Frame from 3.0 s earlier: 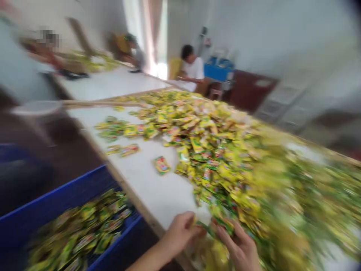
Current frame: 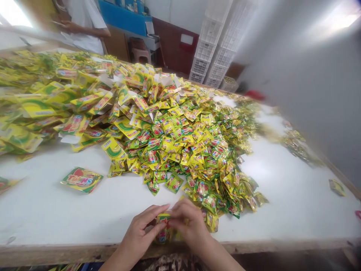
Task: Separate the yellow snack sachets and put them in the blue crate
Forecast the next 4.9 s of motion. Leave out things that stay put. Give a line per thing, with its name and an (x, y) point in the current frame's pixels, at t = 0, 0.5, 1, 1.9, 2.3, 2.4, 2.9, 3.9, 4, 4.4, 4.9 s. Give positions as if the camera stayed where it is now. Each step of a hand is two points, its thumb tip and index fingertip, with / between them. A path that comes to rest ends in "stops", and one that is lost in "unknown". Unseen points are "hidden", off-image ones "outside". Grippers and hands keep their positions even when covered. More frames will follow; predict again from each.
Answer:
yellow-green snack box: (5, 185) (5, 185) (5, 185) (5, 185) (5, 185) (5, 185) (71, 195) (161, 218) (160, 226) (156, 231) (154, 227)
yellow snack sachet: hidden hidden (181, 206) (168, 198) (167, 199) (166, 199) (163, 197) (160, 202) hidden hidden hidden
right hand: (169, 222)/(170, 219) (185, 218)/(176, 211) (183, 212)/(181, 204) (170, 201)/(173, 193) unknown

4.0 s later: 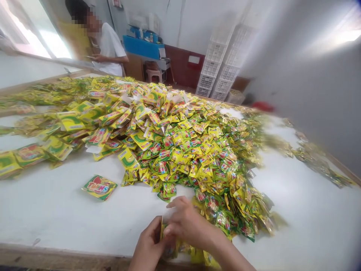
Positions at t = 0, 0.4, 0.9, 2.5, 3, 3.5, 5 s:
left hand: (176, 232)/(170, 230) (166, 226)/(172, 218) (163, 225)/(166, 216) (162, 248)/(169, 240) unknown
right hand: (168, 223)/(170, 228) (170, 228)/(170, 225) (168, 222)/(168, 222) (174, 250)/(167, 244) (237, 212)/(232, 209) (232, 236)/(235, 230) unknown

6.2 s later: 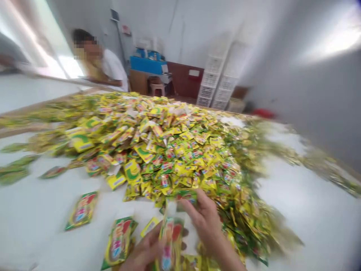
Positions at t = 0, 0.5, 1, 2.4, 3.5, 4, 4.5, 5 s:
yellow-green snack box: (171, 242) (186, 227) (185, 242) (186, 256) (188, 258) hidden hidden hidden
green snack sachet: (187, 199) (198, 208) (190, 221) hidden hidden hidden hidden hidden
left hand: (163, 238)/(176, 224) (186, 225)/(186, 221) (189, 239)/(189, 234) (185, 260)/(186, 245) (187, 245)/(187, 238) unknown
right hand: (185, 202)/(186, 201) (200, 213)/(197, 206) (194, 228)/(189, 222) (193, 260)/(191, 249) (190, 246)/(192, 240) (203, 261)/(205, 261) outside/(193, 255) (188, 231)/(192, 227)

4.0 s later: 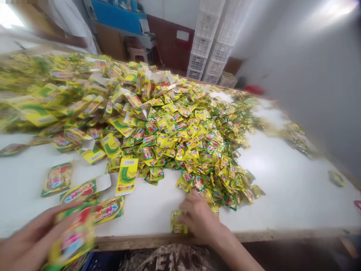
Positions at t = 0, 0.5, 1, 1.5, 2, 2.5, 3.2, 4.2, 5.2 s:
yellow-green snack box with barcode: (127, 175) (127, 175) (127, 175) (127, 175) (133, 177) (160, 205) (161, 211) (159, 221) (159, 224)
yellow snack sachet: hidden hidden (164, 193) (165, 190) (173, 188) (177, 204) (188, 189) (163, 202) hidden
right hand: (181, 215)/(183, 214) (178, 225)/(174, 211) (166, 194)/(172, 191) (168, 190)/(169, 185) (170, 187)/(171, 185) (175, 201)/(175, 200) (184, 188)/(183, 186) (169, 207)/(162, 201) (163, 208)/(164, 205)

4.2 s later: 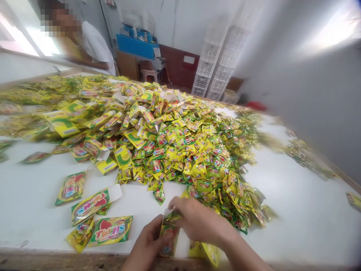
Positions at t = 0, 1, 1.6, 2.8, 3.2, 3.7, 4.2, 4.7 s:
yellow-green snack box: (111, 230) (111, 230) (111, 230) (111, 230) (111, 230) (115, 227) (122, 240) (160, 240)
left hand: (175, 231)/(175, 228) (168, 222)/(171, 215) (170, 219)/(172, 217) unknown
right hand: (180, 223)/(172, 215) (174, 223)/(173, 220) (171, 219)/(171, 219) (185, 204)/(177, 190) (173, 197)/(180, 193) (169, 205)/(175, 200) (169, 207)/(166, 202) (178, 209)/(174, 204)

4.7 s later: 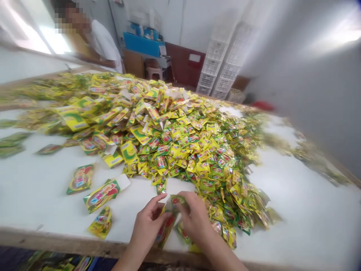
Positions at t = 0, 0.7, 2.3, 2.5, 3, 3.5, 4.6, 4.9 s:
yellow-green snack box: (164, 228) hidden (165, 231) (163, 236) (125, 220) hidden hidden hidden
yellow-green snack box with open flap: (102, 195) (102, 195) (102, 195) (102, 195) (102, 195) (102, 195) (107, 190) (149, 204)
green snack sachet: (178, 202) (170, 218) hidden hidden hidden hidden hidden hidden
green snack sachet: (184, 231) (184, 231) (184, 231) (184, 231) (184, 231) (173, 231) (178, 209) (180, 187)
right hand: (180, 203)/(176, 198) (172, 218)/(170, 219) (169, 214)/(170, 216) (172, 216)/(172, 218) (199, 203)/(194, 202) (186, 225)/(180, 222) (178, 207)/(180, 203) (178, 189)/(177, 184)

